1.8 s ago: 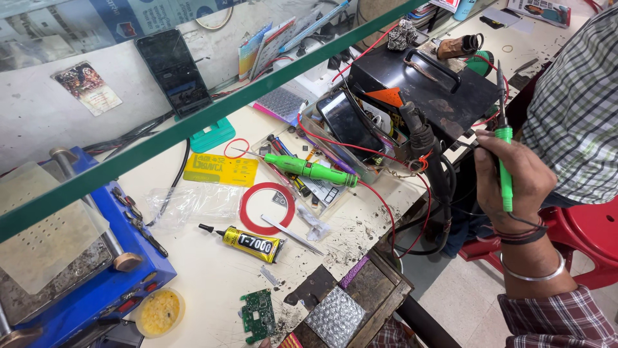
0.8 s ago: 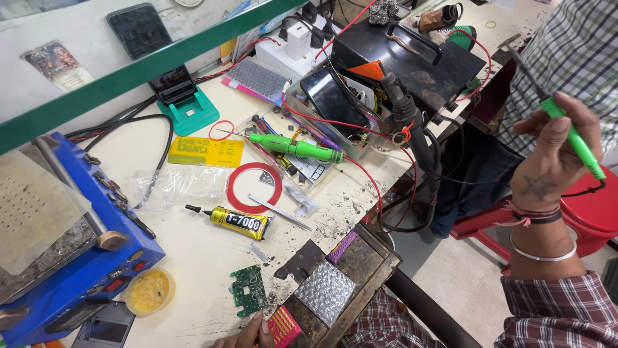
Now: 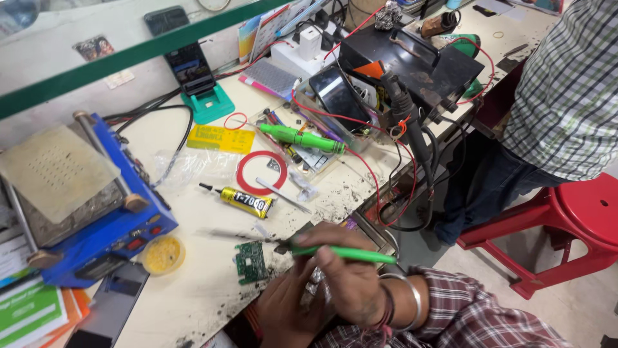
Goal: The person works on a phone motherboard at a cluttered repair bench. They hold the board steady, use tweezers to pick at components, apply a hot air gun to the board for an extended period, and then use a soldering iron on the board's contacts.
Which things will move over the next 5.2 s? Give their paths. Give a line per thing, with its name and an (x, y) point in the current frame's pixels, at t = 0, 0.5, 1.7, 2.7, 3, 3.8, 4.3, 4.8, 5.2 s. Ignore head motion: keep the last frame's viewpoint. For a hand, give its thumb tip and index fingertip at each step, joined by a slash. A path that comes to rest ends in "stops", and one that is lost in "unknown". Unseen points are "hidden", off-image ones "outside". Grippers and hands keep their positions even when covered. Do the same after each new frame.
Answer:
green-handled soldering iron with black cord: (309, 249) (250, 329) (356, 268) hidden hidden (597, 191) (525, 38) hidden hidden
left hand: (321, 285)/(315, 266) (367, 235)/(371, 202) (287, 211)/(284, 204) (470, 18)/(468, 6) (461, 120)/(463, 112) (442, 182)/(437, 146) (301, 276)/(300, 247) outside/(218, 333) (221, 345)/(214, 327)
right hand: (325, 251)/(303, 243) (268, 302)/(241, 321) (354, 241)/(350, 261) outside/(598, 163) (602, 123)/(582, 140) outside/(606, 189) (530, 23)/(534, 28) unknown

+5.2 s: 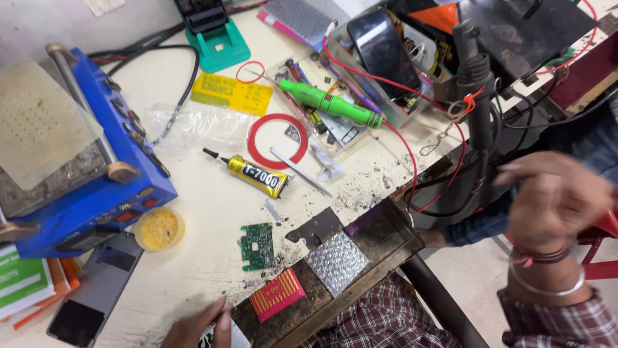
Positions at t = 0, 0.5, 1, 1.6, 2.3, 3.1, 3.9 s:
metal tweezers: (300, 172) (300, 172) (311, 168) (362, 175) (349, 183) (308, 197) (314, 185)
small round tub of yellow flux: (159, 228) (159, 228) (159, 228) (159, 228) (226, 200) (247, 199) (249, 198)
left hand: (225, 311)/(218, 293) (269, 271)/(247, 218) (272, 269)/(247, 221) (209, 231)/(141, 218) (240, 216)/(209, 179) (259, 218)/(237, 177) (261, 217)/(239, 176)
right hand: (532, 161)/(510, 164) (400, 192)/(398, 187) (330, 174)/(328, 158) (339, 178)/(339, 167) (330, 182)/(328, 170) (289, 198)/(289, 188) (296, 192)/(295, 182)

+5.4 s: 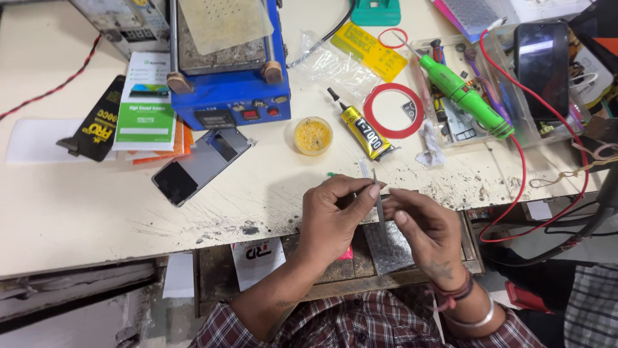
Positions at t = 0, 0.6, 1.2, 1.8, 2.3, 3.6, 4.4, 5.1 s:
metal tweezers: (380, 211) (382, 187) (371, 191) stops
left hand: (377, 191)/(379, 185) (341, 227)/(325, 158) (348, 229)/(334, 161) stops
right hand: (392, 218)/(393, 195) (396, 196)/(383, 180) (392, 200)/(370, 185) (390, 201)/(373, 191) (390, 205)/(373, 192) (389, 197)/(381, 188) stops

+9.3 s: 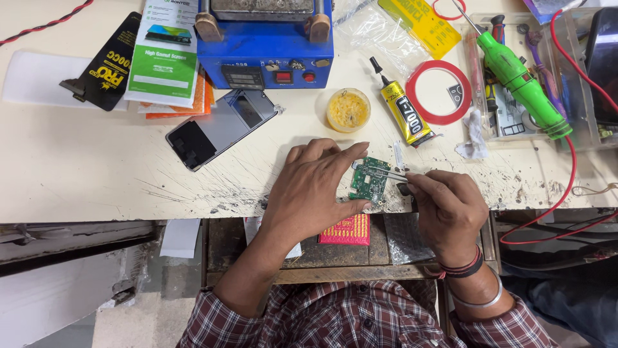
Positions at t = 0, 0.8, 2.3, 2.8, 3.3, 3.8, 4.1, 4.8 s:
metal tweezers: (404, 177) (427, 180) (469, 169) (469, 169) (469, 169) (469, 169) (469, 169) (405, 238)
small green circuit board: (370, 180) (366, 179) (348, 181) (349, 181) (358, 182) (362, 182) stops
left hand: (365, 210)/(363, 143) (363, 209)/(358, 141) (333, 209)/(332, 144) (335, 209)/(332, 143) (348, 208)/(343, 142) (358, 209)/(355, 152) (438, 212)/(462, 191) (473, 225)/(485, 219)
right hand: (411, 184)/(412, 176) (445, 186)/(444, 176) outside outside outside outside outside outside

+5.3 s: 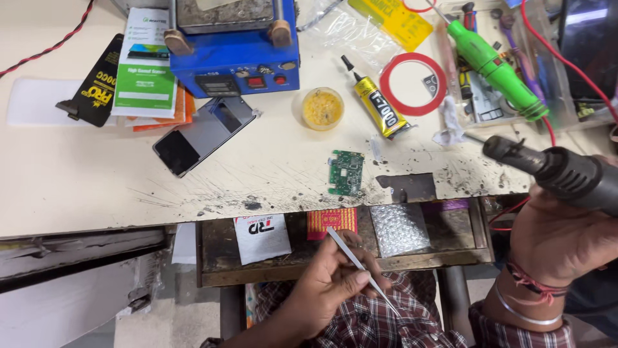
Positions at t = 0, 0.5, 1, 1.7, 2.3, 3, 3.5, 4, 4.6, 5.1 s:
metal tweezers: (362, 271) (298, 144) (309, 149) (311, 153) (305, 157) (304, 157) (307, 156) (306, 158) (309, 161) (311, 163)
black hot air gun: (579, 179) (495, 146) (441, 132) (430, 129) (427, 130) stops
left hand: (359, 267)/(359, 242) (307, 150)/(305, 140) (319, 153)/(318, 147) (321, 157)/(319, 150) (318, 161)/(316, 154) (316, 160)/(313, 154) (318, 161)/(315, 154) (316, 162)/(314, 154) (319, 165)/(316, 156) (319, 165)/(318, 159)
right hand: (617, 213)/(588, 184) (557, 162)/(550, 127) (480, 123)/(495, 96) (460, 114)/(473, 90) (453, 123)/(468, 96) (444, 126)/(465, 99) (443, 125)/(463, 97) (447, 125)/(465, 97) (442, 126)/(461, 101) (442, 127)/(461, 101)

